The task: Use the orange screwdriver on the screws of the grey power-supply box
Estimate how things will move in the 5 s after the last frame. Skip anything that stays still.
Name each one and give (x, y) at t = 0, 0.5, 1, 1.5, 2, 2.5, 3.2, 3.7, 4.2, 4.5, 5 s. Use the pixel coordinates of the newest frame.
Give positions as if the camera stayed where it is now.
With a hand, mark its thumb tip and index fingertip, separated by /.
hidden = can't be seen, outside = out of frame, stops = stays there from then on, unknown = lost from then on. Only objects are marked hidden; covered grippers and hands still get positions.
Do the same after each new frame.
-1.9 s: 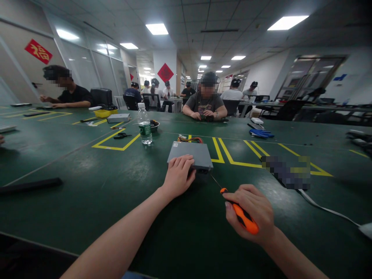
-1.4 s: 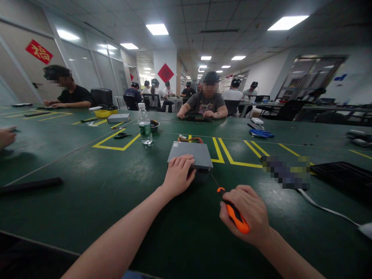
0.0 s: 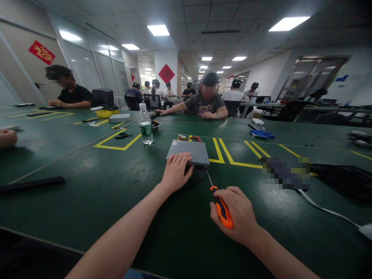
orange and black screwdriver: (219, 202) (219, 201) (218, 201) (216, 202) (215, 202) (211, 203) (205, 203) (204, 201) (205, 202) (205, 203) (203, 205)
right hand: (213, 204)/(212, 197) (214, 205)/(212, 195) (211, 206)/(209, 194) (207, 208)/(207, 195) (208, 206)/(207, 196) (208, 207)/(205, 198) (203, 206)/(198, 198) (200, 212)/(197, 196) (200, 209)/(197, 196) (203, 209)/(199, 206) (200, 211)/(196, 207)

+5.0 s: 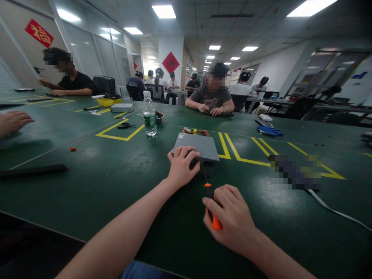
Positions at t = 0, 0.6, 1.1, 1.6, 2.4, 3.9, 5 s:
orange and black screwdriver: (212, 202) (213, 202) (214, 202) (219, 199) (213, 201) (236, 204) (229, 204)
right hand: (208, 208)/(204, 203) (207, 206)/(206, 202) (208, 206)/(206, 198) (211, 201)/(210, 188) (208, 207)/(205, 194) (228, 202)/(224, 194) (224, 203)/(221, 198)

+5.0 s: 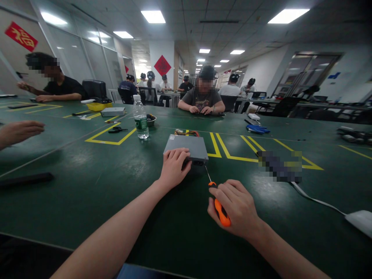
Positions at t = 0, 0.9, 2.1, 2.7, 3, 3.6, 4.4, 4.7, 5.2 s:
orange and black screwdriver: (217, 200) (217, 199) (218, 199) (220, 198) (217, 198) (214, 204) (207, 199) (206, 198) (204, 198)
right hand: (212, 199)/(209, 195) (213, 203)/(212, 201) (210, 199)/(210, 192) (214, 197)/(212, 189) (213, 200)/(209, 194) (210, 205)/(206, 198) (203, 199)/(199, 193) (203, 200)/(198, 193) (200, 203)/(196, 192)

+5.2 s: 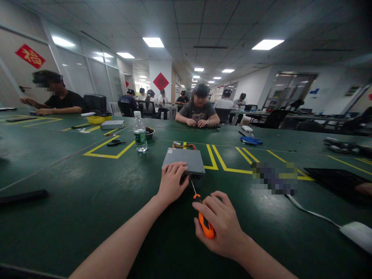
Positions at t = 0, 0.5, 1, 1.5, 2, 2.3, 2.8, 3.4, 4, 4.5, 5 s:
right hand: (198, 218)/(193, 207) (196, 221)/(196, 216) (197, 219)/(196, 216) (199, 217)/(197, 212) (196, 221)/(195, 213) (200, 217)/(196, 210) (201, 215)/(197, 208) (197, 221)/(192, 214) (198, 217)/(195, 209) (201, 217)/(196, 213) (204, 214)/(199, 205)

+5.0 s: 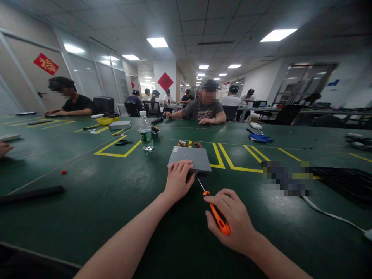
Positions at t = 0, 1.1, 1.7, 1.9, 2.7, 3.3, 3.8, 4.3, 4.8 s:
orange and black screwdriver: (213, 208) (221, 211) (224, 211) (225, 209) (222, 211) (222, 212) (222, 213) (230, 206) (222, 211)
right hand: (211, 212)/(205, 203) (218, 214)/(214, 211) (218, 213)/(216, 208) (220, 210)/(219, 202) (218, 212)/(215, 208) (215, 211)/(214, 206) (217, 209)/(215, 208) (227, 208)/(224, 195) (218, 216)/(216, 209)

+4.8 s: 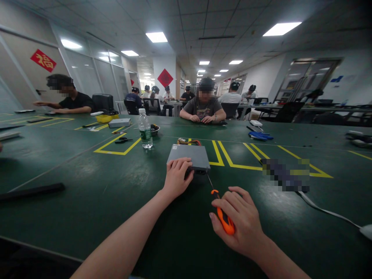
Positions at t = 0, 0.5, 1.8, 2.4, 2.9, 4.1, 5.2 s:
orange and black screwdriver: (220, 208) (221, 210) (219, 207) (221, 207) (210, 206) (215, 205) (200, 215)
right hand: (216, 213)/(214, 207) (218, 213)/(212, 207) (215, 209)/(219, 208) (216, 211)/(220, 202) (206, 208)/(210, 200) (217, 206)/(217, 208) (195, 217)/(199, 211)

